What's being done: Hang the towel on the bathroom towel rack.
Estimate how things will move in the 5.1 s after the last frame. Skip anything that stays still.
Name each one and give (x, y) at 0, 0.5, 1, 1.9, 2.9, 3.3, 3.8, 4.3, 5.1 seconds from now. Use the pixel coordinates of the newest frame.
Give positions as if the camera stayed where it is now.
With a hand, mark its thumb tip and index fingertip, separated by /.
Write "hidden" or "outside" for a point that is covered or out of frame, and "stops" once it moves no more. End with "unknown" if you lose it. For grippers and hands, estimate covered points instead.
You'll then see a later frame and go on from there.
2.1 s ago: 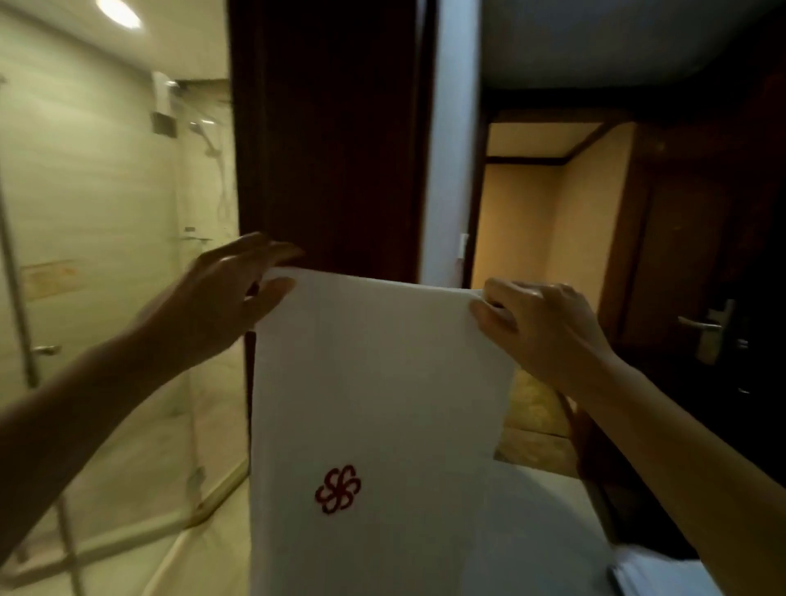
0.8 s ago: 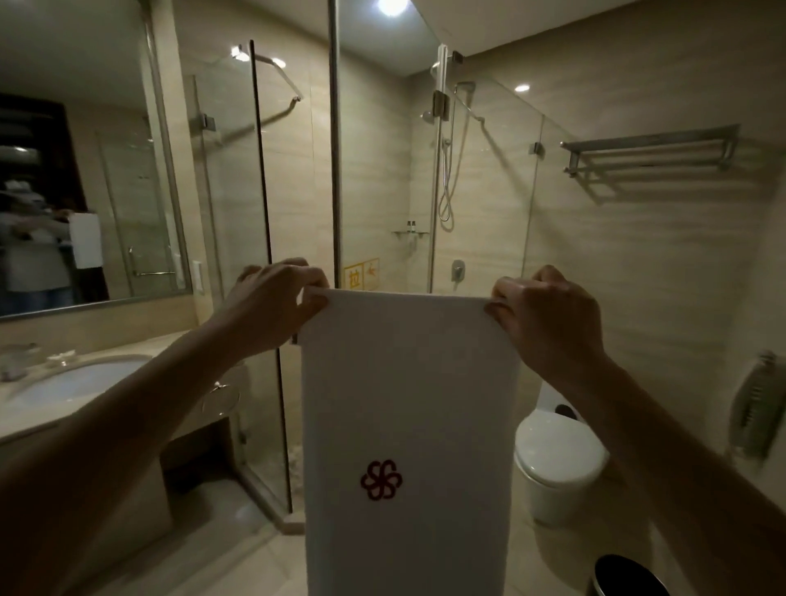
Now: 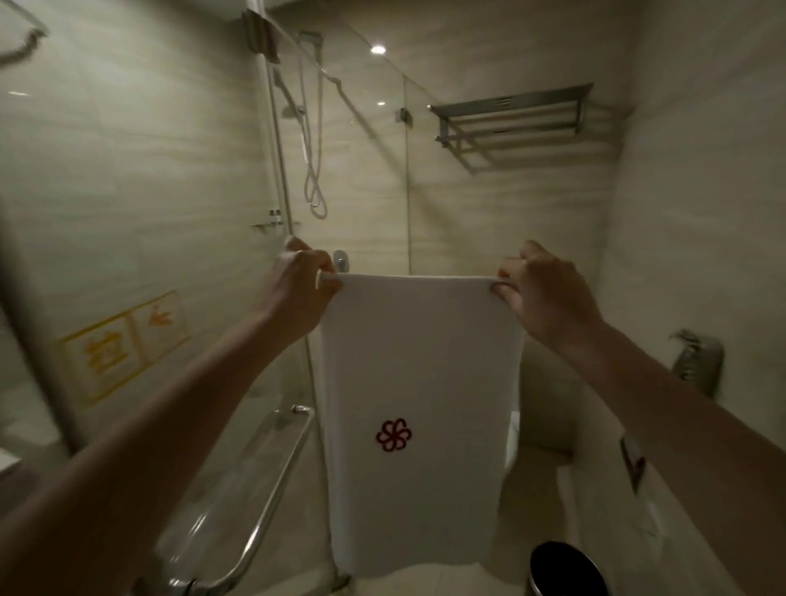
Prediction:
white towel with red flower logo: (420, 424) (438, 303) (442, 253) (445, 207) (467, 170) (471, 172) (475, 171) (471, 170) (469, 169)
left hand: (336, 273)/(331, 270) (396, 215)/(396, 221) (414, 199)/(413, 201) (432, 166)/(431, 165) (454, 130)/(447, 120) (468, 127)/(459, 130) (463, 134)/(459, 131) (458, 146)/(459, 148) (450, 132)/(448, 125)
right hand: (492, 281)/(506, 281) (494, 218)/(500, 224) (485, 201)/(483, 204) (481, 171)/(479, 170) (483, 129)/(486, 121) (476, 128)/(482, 126) (478, 123)/(487, 130) (479, 129)/(484, 122) (494, 127)/(495, 118)

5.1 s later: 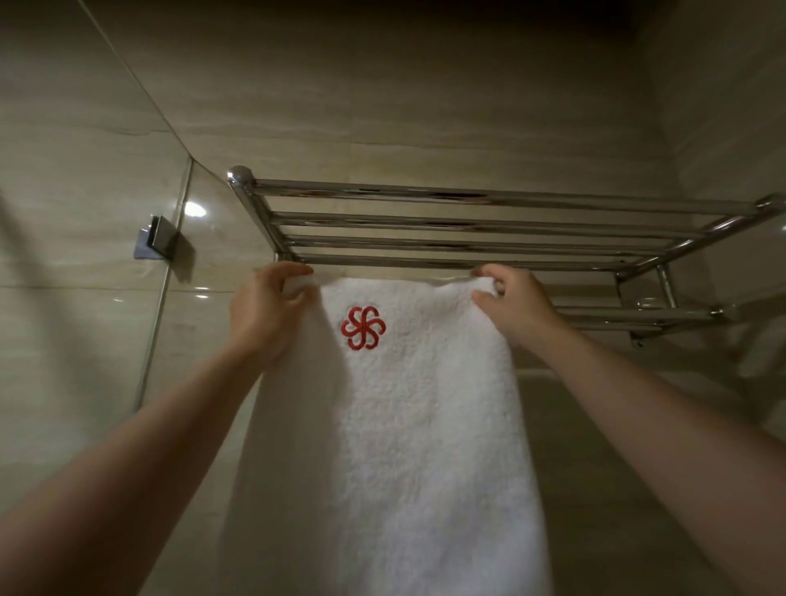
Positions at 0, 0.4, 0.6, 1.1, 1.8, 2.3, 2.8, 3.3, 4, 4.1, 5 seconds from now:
white towel with red flower logo: (393, 430) (398, 411) (396, 422) (404, 419) (435, 402) (435, 402) (435, 402) hidden hidden hidden hidden
left hand: (315, 283)/(309, 263) (309, 283)/(309, 304) (331, 291)/(326, 307) (377, 297)/(356, 274) (624, 460)/(576, 447) outside unknown
right hand: (473, 288)/(469, 266) (484, 281)/(481, 304) (485, 281)/(487, 303) (490, 304)/(498, 277) (674, 419)/(645, 410) outside unknown

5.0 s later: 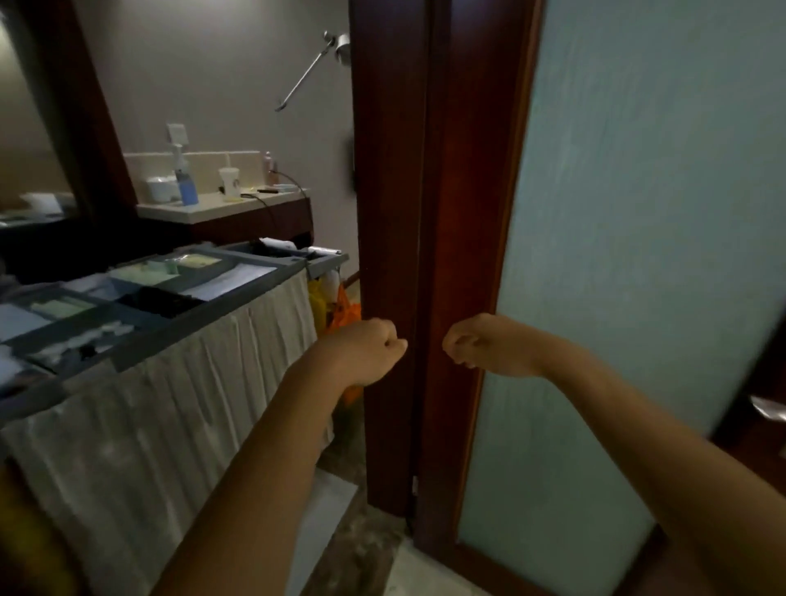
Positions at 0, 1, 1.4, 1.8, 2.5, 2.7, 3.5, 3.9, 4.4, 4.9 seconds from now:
left hand: (408, 337)/(400, 351) (105, 294)/(99, 296) (14, 336)/outside outside outside outside outside outside outside outside
right hand: (447, 346)/(442, 359) (197, 269)/(193, 274) (81, 286)/(76, 294) outside outside outside outside outside outside outside

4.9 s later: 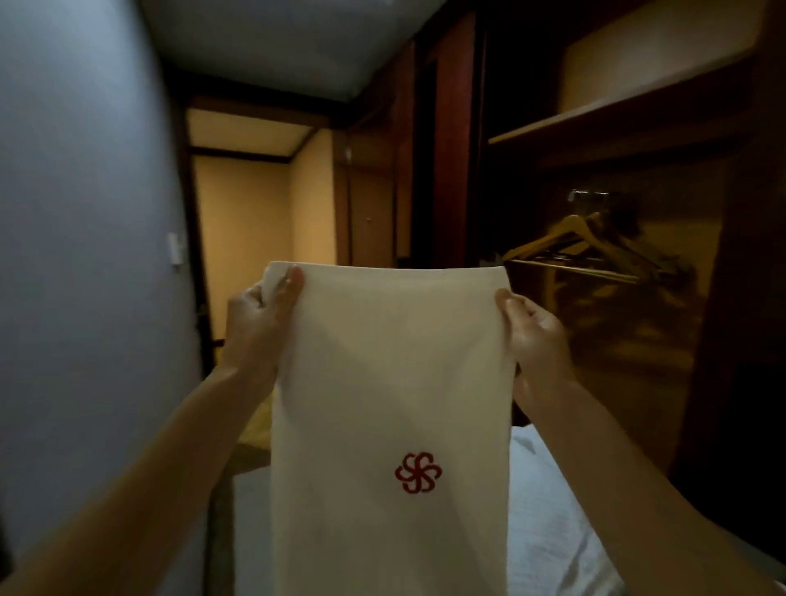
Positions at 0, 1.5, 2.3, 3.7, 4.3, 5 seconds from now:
white towel with red flower logo: (393, 442) hidden outside outside outside (21, 214)

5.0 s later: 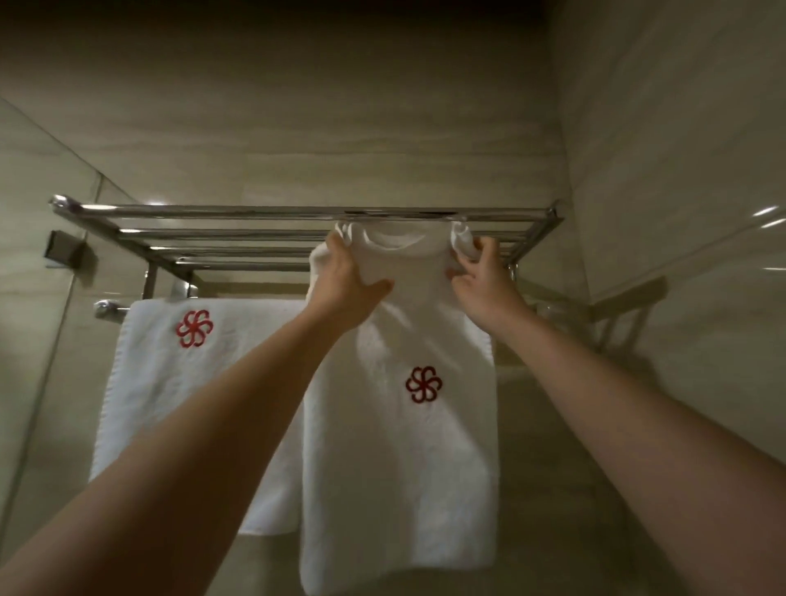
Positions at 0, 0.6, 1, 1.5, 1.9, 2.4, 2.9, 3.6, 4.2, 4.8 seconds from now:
white towel with red flower logo: (403, 406) (419, 428) (420, 423) (433, 436) (421, 437) (421, 428) (429, 412) (419, 434) (319, 463) (319, 463)
left hand: (388, 278)/(344, 229) (406, 287)/(377, 307) (394, 284)/(378, 298) (368, 338)/(327, 327) (361, 342)/(329, 330) (346, 296)/(339, 270) (367, 296)/(346, 306) (410, 364)/(402, 338) unknown
right hand: (452, 273)/(461, 247) (430, 280)/(448, 314) (426, 282)/(442, 289) (428, 281)/(447, 294) (488, 333)/(499, 297) (497, 293)/(490, 279) (496, 288)/(500, 307) (465, 328)/(471, 307) outside unknown

